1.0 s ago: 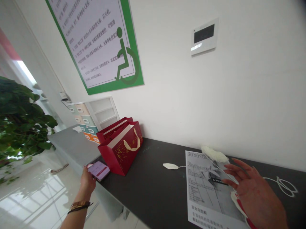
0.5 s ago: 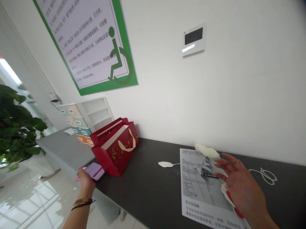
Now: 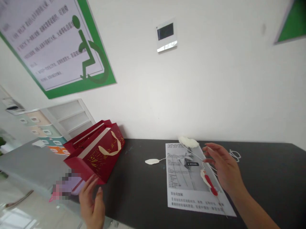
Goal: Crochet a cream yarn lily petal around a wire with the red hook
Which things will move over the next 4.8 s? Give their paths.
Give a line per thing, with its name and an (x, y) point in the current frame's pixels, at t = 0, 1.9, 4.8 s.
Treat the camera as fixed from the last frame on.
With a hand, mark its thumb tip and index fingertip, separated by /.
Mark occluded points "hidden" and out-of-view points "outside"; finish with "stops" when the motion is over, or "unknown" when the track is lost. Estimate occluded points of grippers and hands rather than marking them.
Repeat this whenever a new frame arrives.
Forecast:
red-handled crochet hook: (211, 184) (205, 172) (217, 157)
unfinished cream crochet petal on wire: (204, 176) (200, 172) (211, 160)
right hand: (210, 149)/(207, 146) (198, 173)/(200, 174) (208, 155)/(208, 159)

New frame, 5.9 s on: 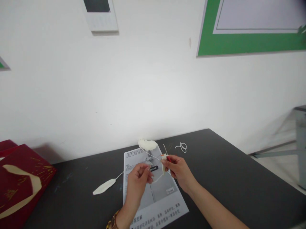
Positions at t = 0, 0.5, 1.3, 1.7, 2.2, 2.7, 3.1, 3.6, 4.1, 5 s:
red-handled crochet hook: (169, 159) (171, 158) (166, 165) (166, 166) (165, 168) (163, 168) (165, 166) (169, 159) (167, 162) (162, 169)
unfinished cream crochet petal on wire: (164, 162) (167, 160) (161, 169) (161, 169) (159, 172) (159, 173) (161, 171) (163, 162) (162, 168) (156, 171)
left hand: (151, 165)/(149, 167) (139, 169)/(137, 174) (137, 160)/(137, 169) (134, 160)/(133, 162) (155, 169)/(155, 176) (152, 167)/(155, 171) (137, 160)/(135, 159) (138, 162)/(133, 163) (164, 177)/(162, 174) (158, 173)/(162, 169)
right hand: (162, 159)/(163, 163) (164, 157)/(164, 161) (158, 168)/(161, 174) (157, 168)/(161, 174) (156, 168)/(157, 172) (155, 170)/(156, 172) (156, 169)/(157, 170) (162, 160)/(161, 160) (159, 165)/(158, 162) (157, 175)/(156, 173)

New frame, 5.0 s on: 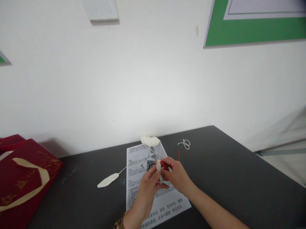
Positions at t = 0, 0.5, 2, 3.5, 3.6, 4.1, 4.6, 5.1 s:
red-handled crochet hook: (164, 165) (164, 164) (163, 164) (168, 160) (168, 160) (168, 159) (168, 159) (167, 161)
unfinished cream crochet petal on wire: (159, 167) (155, 166) (153, 166) (157, 163) stops
left hand: (161, 170)/(165, 165) (157, 169)/(159, 165) (156, 167)/(157, 165) (154, 163)/(156, 165) (154, 163)/(157, 165) (155, 163)/(157, 163) (154, 163)/(157, 163) (159, 167)/(162, 166)
right hand: (160, 171)/(158, 169) (158, 168)/(155, 164) (159, 166)/(161, 167) (161, 161)/(163, 165) (161, 161)/(163, 165) (162, 160)/(164, 164) (162, 160)/(166, 166) (160, 164)/(163, 169)

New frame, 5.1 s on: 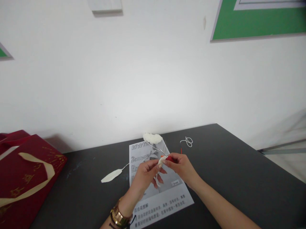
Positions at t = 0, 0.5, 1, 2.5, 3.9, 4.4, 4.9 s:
red-handled crochet hook: (170, 158) (167, 160) (168, 162) (169, 174) (169, 167) (166, 165) (166, 167)
unfinished cream crochet petal on wire: (162, 162) (157, 163) (159, 165) (157, 183) (156, 180) stops
left hand: (163, 164)/(166, 163) (160, 161)/(162, 163) (161, 162)/(158, 165) (161, 179)/(166, 177) (164, 168)/(162, 171) (164, 169)/(161, 169) (163, 166)/(159, 168)
right hand: (163, 161)/(166, 165) (165, 163)/(162, 164) (160, 164)/(159, 162) (162, 179)/(161, 179) (166, 170)/(163, 167) (166, 167)/(160, 163) (165, 166)/(160, 162)

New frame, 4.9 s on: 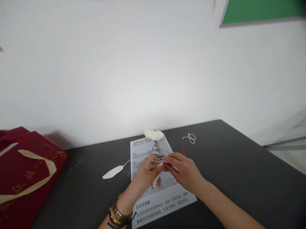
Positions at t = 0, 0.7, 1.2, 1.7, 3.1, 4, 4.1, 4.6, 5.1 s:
red-handled crochet hook: (169, 165) (165, 161) (167, 160) (171, 159) (172, 161) (174, 175) (174, 176) (174, 184) (172, 187)
unfinished cream crochet petal on wire: (156, 178) (155, 175) (154, 175) (153, 172) (155, 173) (156, 172) (156, 173) (156, 176) (158, 176)
left hand: (166, 165)/(161, 165) (161, 159)/(158, 160) (161, 159)/(159, 161) (159, 158)/(157, 160) (161, 160)/(161, 159) (160, 163)/(162, 163) (160, 164)/(162, 163) (162, 168)/(163, 167) (164, 164)/(163, 169)
right hand: (168, 164)/(162, 159) (170, 162)/(163, 159) (169, 161)/(168, 161) (172, 160)/(175, 152) (167, 163)/(163, 159) (166, 163)/(163, 161) (166, 164)/(163, 163) (167, 169)/(167, 169) (166, 163)/(168, 165)

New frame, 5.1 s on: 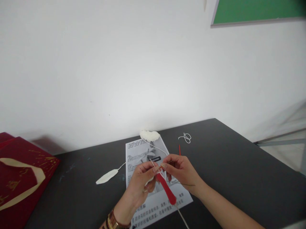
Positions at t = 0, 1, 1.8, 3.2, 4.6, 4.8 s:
red-handled crochet hook: (166, 189) (169, 189) (159, 194) (164, 193) (160, 214) (154, 215)
unfinished cream crochet petal on wire: (152, 179) (156, 180) (153, 181) (158, 175) stops
small orange stitch marker: (161, 168) (161, 166) (160, 166) hidden (174, 156) (174, 156)
left hand: (158, 166)/(158, 171) (160, 168)/(161, 172) (161, 170)/(161, 173) (159, 172)/(158, 178) (161, 172)/(160, 177) (160, 170)/(159, 175)
right hand: (161, 165)/(162, 167) (159, 169)/(164, 169) (161, 165)/(163, 172) (163, 168)/(164, 175) (163, 214)/(163, 214) (161, 217)/(160, 205)

